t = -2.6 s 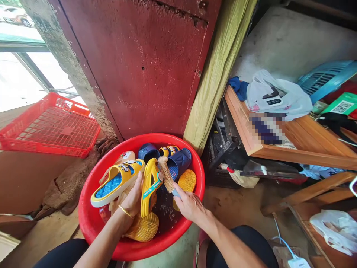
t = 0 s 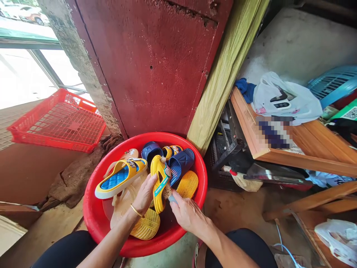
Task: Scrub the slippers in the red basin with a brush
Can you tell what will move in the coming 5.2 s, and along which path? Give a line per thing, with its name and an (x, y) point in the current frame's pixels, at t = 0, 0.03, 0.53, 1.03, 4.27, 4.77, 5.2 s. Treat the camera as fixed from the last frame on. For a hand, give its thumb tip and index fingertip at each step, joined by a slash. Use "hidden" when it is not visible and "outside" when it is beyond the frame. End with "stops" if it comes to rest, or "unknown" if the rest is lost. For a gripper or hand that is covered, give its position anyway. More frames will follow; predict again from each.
scrub brush with blue handle: (168, 192) (167, 193) (171, 195) (168, 195) (185, 184) (186, 182) (188, 184)
small yellow cartoon slipper: (160, 182) (159, 182) (162, 181) (160, 180) (134, 163) (141, 161) (148, 164)
left hand: (146, 174)/(148, 168) (146, 174)/(148, 168) (133, 180)/(141, 171) (141, 174)/(146, 167) (122, 154)/(136, 158) (136, 146)/(133, 152) unknown
right hand: (172, 206)/(170, 193) (172, 207)/(169, 194) (178, 207)/(173, 197) (174, 210)/(172, 193) (199, 196)/(194, 189) (198, 194)/(193, 195) (201, 197)/(197, 196)

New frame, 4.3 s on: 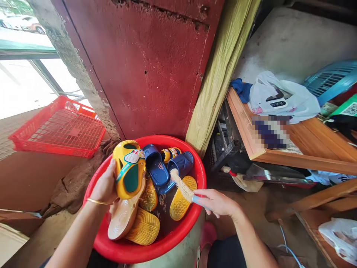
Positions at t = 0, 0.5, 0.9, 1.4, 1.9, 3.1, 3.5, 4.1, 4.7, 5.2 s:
scrub brush with blue handle: (184, 188) (184, 185) (186, 188) (186, 190) (186, 193) (188, 194) (180, 179) (170, 214) (165, 219) (168, 216)
small yellow cartoon slipper: (129, 170) (137, 167) (145, 169) (153, 172) (147, 171) stops
small yellow cartoon slipper: (182, 199) (182, 199) (182, 199) (182, 199) (182, 199) (178, 203) (172, 192) (166, 200) (158, 209) (159, 210)
left hand: (120, 159)/(134, 163) (134, 151)/(132, 157) unknown
right hand: (197, 200)/(193, 192) (196, 198)/(192, 198) (200, 200)/(196, 199) (198, 201)/(195, 198) (194, 217)/(189, 215) (196, 222)/(193, 205) (186, 209)/(186, 191) (185, 244)/(179, 225) (180, 258)/(173, 236) (177, 260)/(171, 236)

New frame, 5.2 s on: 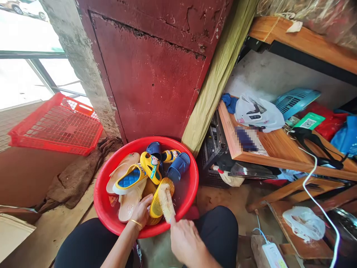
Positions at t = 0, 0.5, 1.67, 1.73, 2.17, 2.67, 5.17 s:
scrub brush with blue handle: (167, 203) (176, 192) (176, 191) (176, 186) (168, 202) (167, 201) (171, 205)
left hand: (155, 198)/(155, 195) (159, 197)/(157, 190) (161, 196)/(165, 197) (160, 196)/(164, 197) (156, 195)/(158, 196) (174, 213)/(173, 213) unknown
right hand: (176, 233)/(170, 218) (184, 213)/(179, 197) (185, 214)/(179, 203) (185, 208)/(180, 197) (181, 233)/(173, 215) (181, 224)/(173, 211) (187, 233)/(179, 221)

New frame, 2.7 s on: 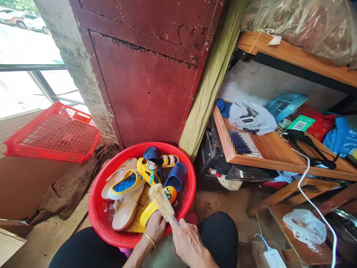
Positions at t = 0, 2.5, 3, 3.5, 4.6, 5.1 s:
scrub brush with blue handle: (163, 205) (167, 210) (170, 208) (174, 207) (165, 205) (168, 214)
small yellow cartoon slipper: (157, 207) hidden (168, 184) (167, 183) hidden hidden
right hand: (177, 229)/(169, 216) (184, 238)/(175, 227) (185, 234)/(179, 222) (186, 235)/(180, 224) (170, 212)/(164, 213) (179, 225)/(176, 229)

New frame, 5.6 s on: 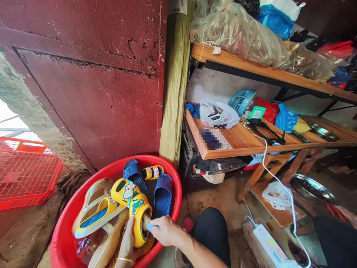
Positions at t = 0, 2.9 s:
scrub brush with blue handle: (148, 224) (168, 198)
small yellow cartoon slipper: (141, 217) (96, 207)
left hand: (134, 215)/(143, 214) (138, 204)/(135, 197)
right hand: (155, 231)/(152, 237) (175, 213)/(171, 209)

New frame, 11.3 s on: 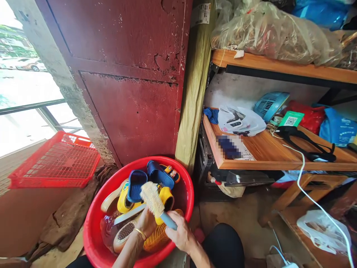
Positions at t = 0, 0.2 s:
scrub brush with blue handle: (156, 203) (150, 213)
right hand: (167, 231)/(161, 222) (163, 241)/(158, 232)

